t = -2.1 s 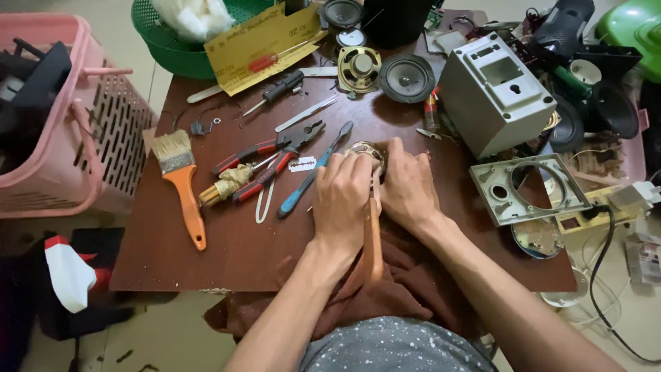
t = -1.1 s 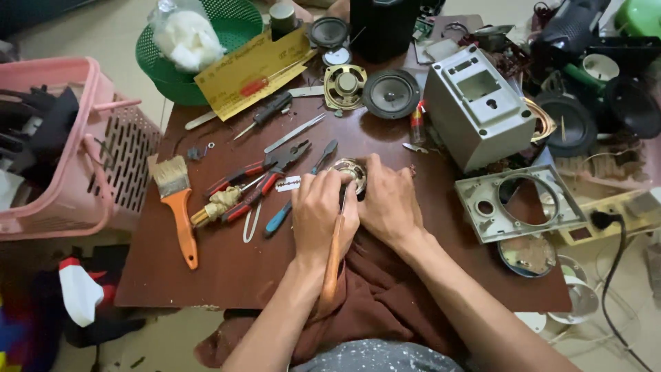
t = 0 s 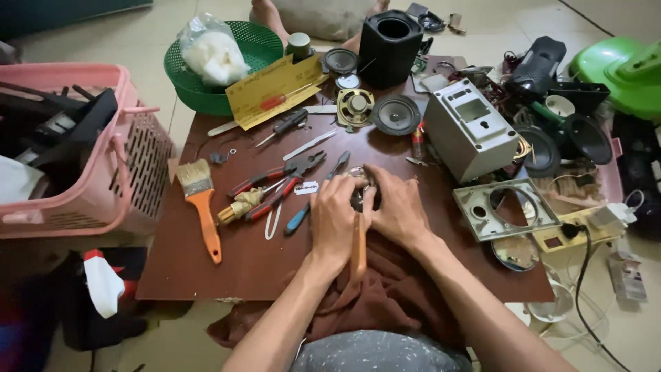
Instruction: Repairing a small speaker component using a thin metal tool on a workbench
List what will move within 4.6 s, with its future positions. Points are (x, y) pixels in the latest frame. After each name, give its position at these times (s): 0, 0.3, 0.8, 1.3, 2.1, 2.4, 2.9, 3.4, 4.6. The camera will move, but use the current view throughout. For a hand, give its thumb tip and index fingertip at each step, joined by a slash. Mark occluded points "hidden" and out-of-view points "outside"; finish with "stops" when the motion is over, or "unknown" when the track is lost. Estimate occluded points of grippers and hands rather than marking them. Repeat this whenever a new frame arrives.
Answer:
wooden-handled knife: (359, 231) (358, 237) (344, 233) (327, 209) (324, 221) (333, 210) (320, 205) (332, 214) (345, 225)
small round metal speaker frame: (360, 185) (360, 189) (358, 191) (363, 188) (370, 195) (372, 189) (362, 185) stops
left hand: (373, 191)/(366, 186) (373, 195)/(368, 191) (362, 203)/(361, 195) (362, 196)/(361, 197) (376, 203)/(374, 198) (375, 194)/(376, 192) (360, 191)/(359, 186) (358, 194)/(359, 190) (358, 193)/(359, 192)
right hand: (367, 200)/(365, 163) (365, 204)/(362, 169) (357, 210)/(361, 164) (358, 198)/(373, 171) (368, 205)/(378, 178) (364, 205)/(380, 175) (354, 200)/(362, 164) (355, 197)/(361, 173) (358, 196)/(368, 175)

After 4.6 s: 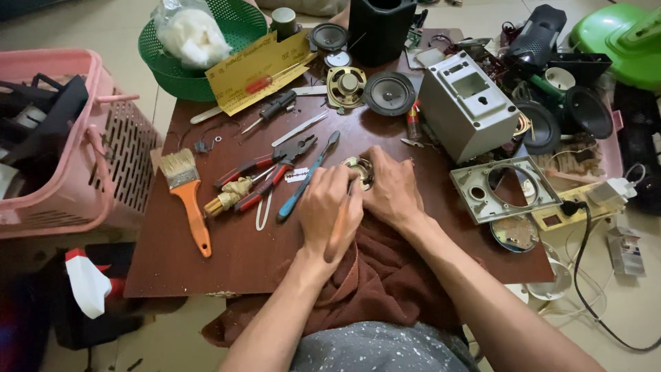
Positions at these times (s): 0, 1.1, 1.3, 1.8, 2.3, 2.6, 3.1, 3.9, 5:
wooden-handled knife: (342, 214) (348, 215) (330, 211) (328, 207) (331, 213) (357, 220) (358, 220) (354, 219) (341, 215)

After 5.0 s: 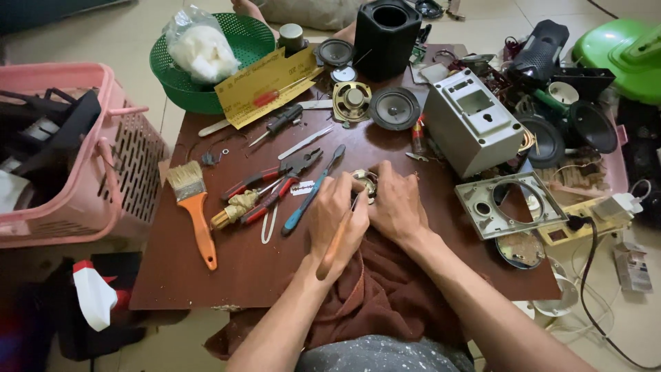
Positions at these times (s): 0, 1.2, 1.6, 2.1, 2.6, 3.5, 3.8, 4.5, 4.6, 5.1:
wooden-handled knife: (342, 229) (320, 213) (323, 213) (325, 215) (320, 208) (318, 204) (319, 207) (322, 213) stops
left hand: (366, 197)/(360, 194) (360, 187)/(353, 189) (358, 188)/(355, 187) (362, 189)/(358, 188) (361, 185)/(356, 186) (362, 186)/(357, 188) (354, 182)/(353, 184) (356, 187)/(352, 186) (362, 189)/(358, 187) (356, 188)/(352, 187)

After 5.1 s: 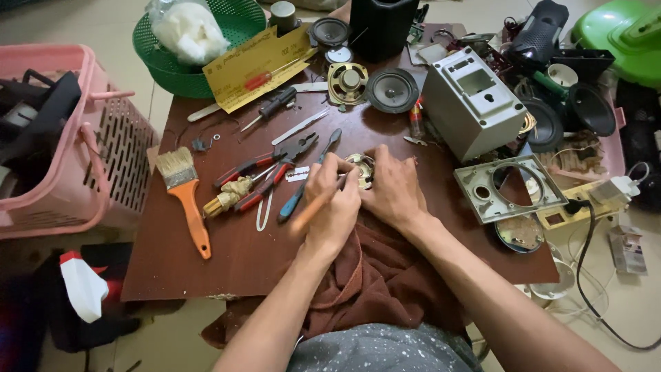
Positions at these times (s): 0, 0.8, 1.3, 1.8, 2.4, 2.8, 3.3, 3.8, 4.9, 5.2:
wooden-handled knife: (320, 202) (316, 192) (323, 199) (315, 194) (311, 199) (310, 201) (306, 200) (335, 211) (352, 219) (354, 217)
right hand: (354, 186)/(370, 155) (355, 187)/(370, 154) (358, 178)/(370, 154) (355, 184)/(371, 156) (350, 189)/(365, 143) (351, 190)/(357, 145) (350, 193)/(358, 152) (349, 189)/(363, 155) stops

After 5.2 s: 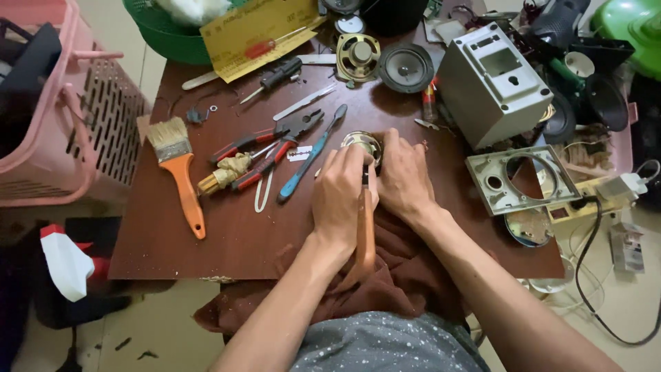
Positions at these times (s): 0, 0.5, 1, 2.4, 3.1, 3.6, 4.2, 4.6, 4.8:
wooden-handled knife: (366, 207) (368, 207) (367, 201) (340, 194) (333, 197) (333, 182) (336, 200) (354, 202) (358, 202)

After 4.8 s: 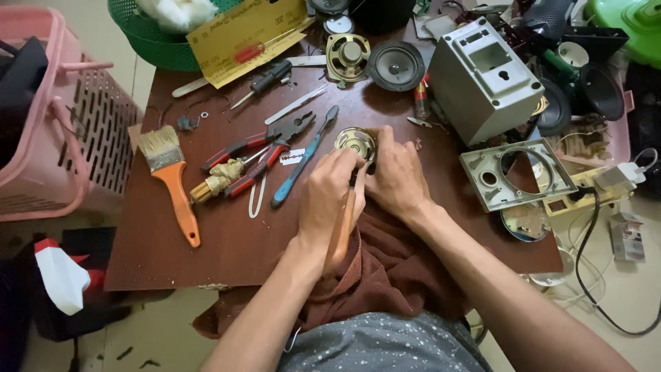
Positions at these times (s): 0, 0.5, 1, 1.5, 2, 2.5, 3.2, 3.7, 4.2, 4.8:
wooden-handled knife: (349, 205) (360, 205) (361, 203) (367, 205) (367, 203) (362, 201) (358, 203) (359, 201) (358, 200) (365, 197)
left hand: (362, 168)/(363, 168) (366, 166)/(367, 166) (364, 167)/(366, 164) (369, 167)/(369, 164) (366, 168)/(368, 160) (363, 160)/(364, 155) (367, 164)/(366, 162) (366, 161)/(365, 160) stops

